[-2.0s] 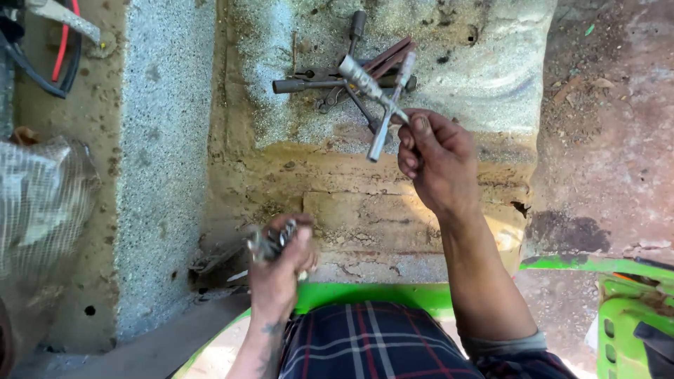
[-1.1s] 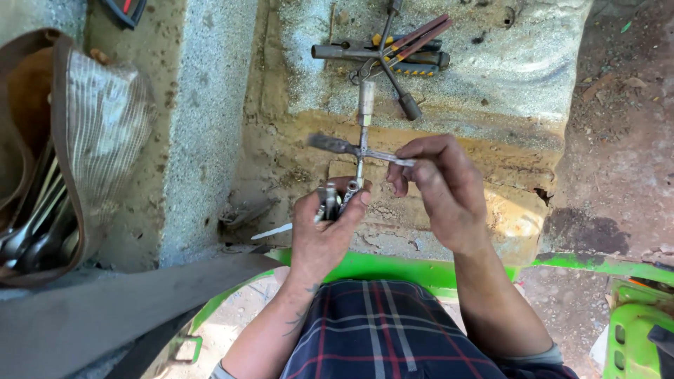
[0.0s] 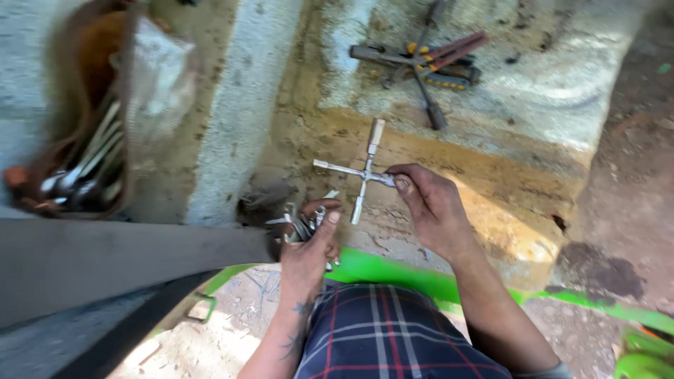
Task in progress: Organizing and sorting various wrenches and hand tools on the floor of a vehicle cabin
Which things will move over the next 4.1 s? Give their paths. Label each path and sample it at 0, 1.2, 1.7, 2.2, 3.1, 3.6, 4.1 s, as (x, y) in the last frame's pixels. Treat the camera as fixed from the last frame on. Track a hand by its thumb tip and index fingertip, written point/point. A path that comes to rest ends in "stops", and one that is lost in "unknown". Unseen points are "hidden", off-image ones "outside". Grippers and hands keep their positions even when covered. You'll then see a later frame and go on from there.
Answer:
silver cross socket wrench: (366, 175) (323, 198) (326, 193) (337, 161) (466, 50) (463, 60) (423, 56)
dark Y-shaped socket wrench: (415, 62) (415, 62) (455, 44) (362, 151) (471, 40) (450, 54) (443, 48)
bunch of pliers with red and yellow handles: (434, 63) (434, 63) (434, 63) (434, 63) (434, 63) (472, 59) (442, 78)
bunch of silver wrenches: (305, 225) (306, 213) (309, 209) (332, 182) (329, 224) (332, 213) (335, 215)
left hand: (336, 214)/(341, 206) (333, 208)/(332, 199) (339, 208)/(341, 193) (360, 189)/(354, 166) (360, 224)/(364, 206) (361, 213)/(362, 197) (362, 217)/(365, 202)
right hand: (402, 182)/(390, 176) (389, 198)/(376, 187) (460, 86)/(465, 62) (364, 183)/(343, 166) (462, 61)/(457, 50) (475, 94)/(431, 39) (421, 93)/(438, 65)

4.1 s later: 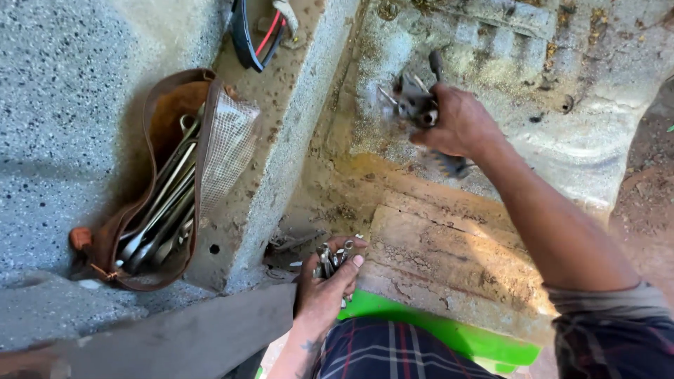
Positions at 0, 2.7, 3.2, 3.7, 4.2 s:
silver cross socket wrench: (415, 104) (328, 218) stops
dark Y-shaped socket wrench: (434, 97) (340, 209) stops
bunch of pliers with red and yellow handles: (434, 128) (309, 226) stops
bunch of silver wrenches: (333, 261) (252, 7) outside (329, 8) (369, 262)
left hand: (360, 263)/(363, 247) (315, 17)/(289, 40) outside unknown

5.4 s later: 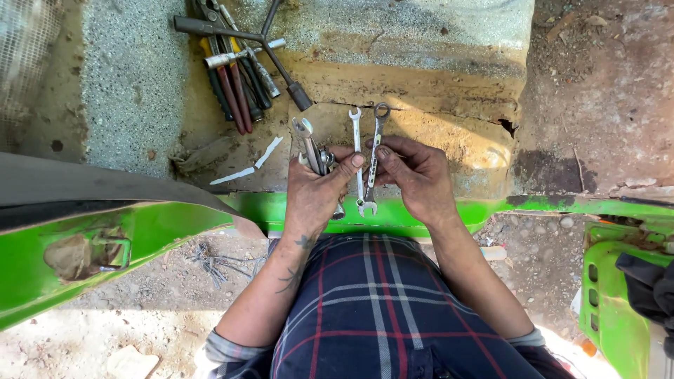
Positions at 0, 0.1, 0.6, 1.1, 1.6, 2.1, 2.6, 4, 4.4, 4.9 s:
bunch of silver wrenches: (317, 158) (316, 157) (312, 153) (300, 154) (293, 158) (294, 155) (297, 155) (268, 234) (269, 225) (346, 191)
thin silver combination wrench: (358, 154) (357, 153) (353, 152) (342, 141) (336, 140) (348, 136) (349, 136) outside hidden hidden
larger silver combination wrench: (374, 160) (376, 159) (373, 158) (381, 178) (404, 159) (423, 157) (425, 155) outside outside (416, 149)
left hand: (356, 157)/(353, 158) (355, 157)/(352, 157) (353, 155)/(347, 153) (339, 143)/(339, 143) (331, 140)/(330, 148) (333, 138)/(335, 139) (344, 142)/(336, 134) (301, 218)/(305, 217) (306, 211)/(310, 207) (377, 187)/(382, 185)
right hand: (385, 153)/(378, 144) (385, 153)/(379, 144) (382, 152)/(376, 144) (366, 178)/(363, 163) (382, 149)/(379, 146) (393, 146)/(397, 136) (396, 148)/(401, 135) outside outside (424, 121)/(414, 119)

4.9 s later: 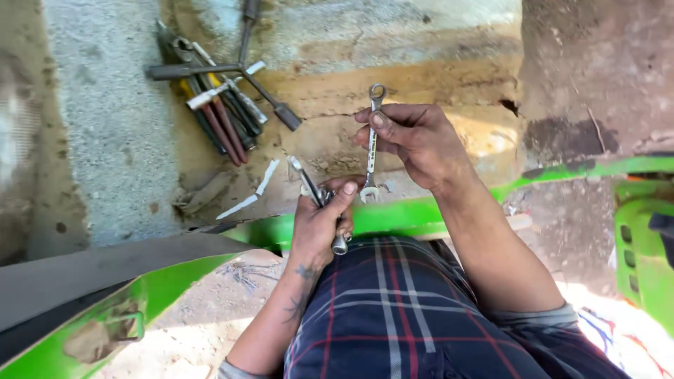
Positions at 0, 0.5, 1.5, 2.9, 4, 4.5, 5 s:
bunch of silver wrenches: (320, 198) (321, 200) (299, 211) (308, 207) stops
larger silver combination wrench: (373, 144) (356, 149) (341, 155) (339, 165) (346, 154) stops
left hand: (349, 188)/(356, 183) (355, 198)/(360, 183) (339, 203)/(343, 192) (346, 203)/(351, 195) (351, 205)/(345, 193) (345, 204)/(346, 190) (344, 209)/(349, 194)
right hand: (372, 115)/(364, 114) (361, 119)/(343, 121) (343, 129)/(325, 131) (333, 141)/(324, 139) (345, 123)/(342, 129) (353, 121)/(346, 106) (355, 128)/(347, 101)

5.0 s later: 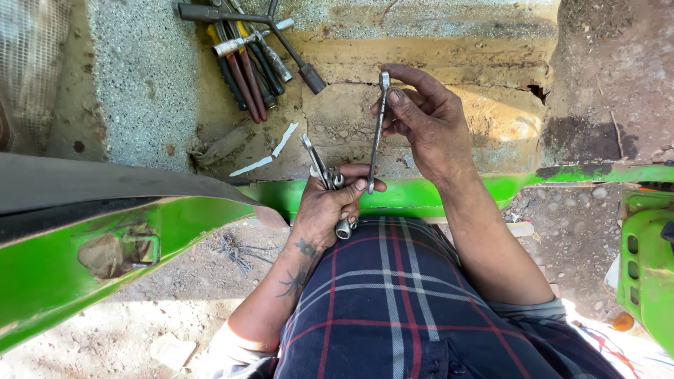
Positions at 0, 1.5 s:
bunch of silver wrenches: (326, 177) (353, 170)
larger silver combination wrench: (378, 132) (375, 175)
right hand: (393, 100)/(388, 71) (377, 140)/(376, 125)

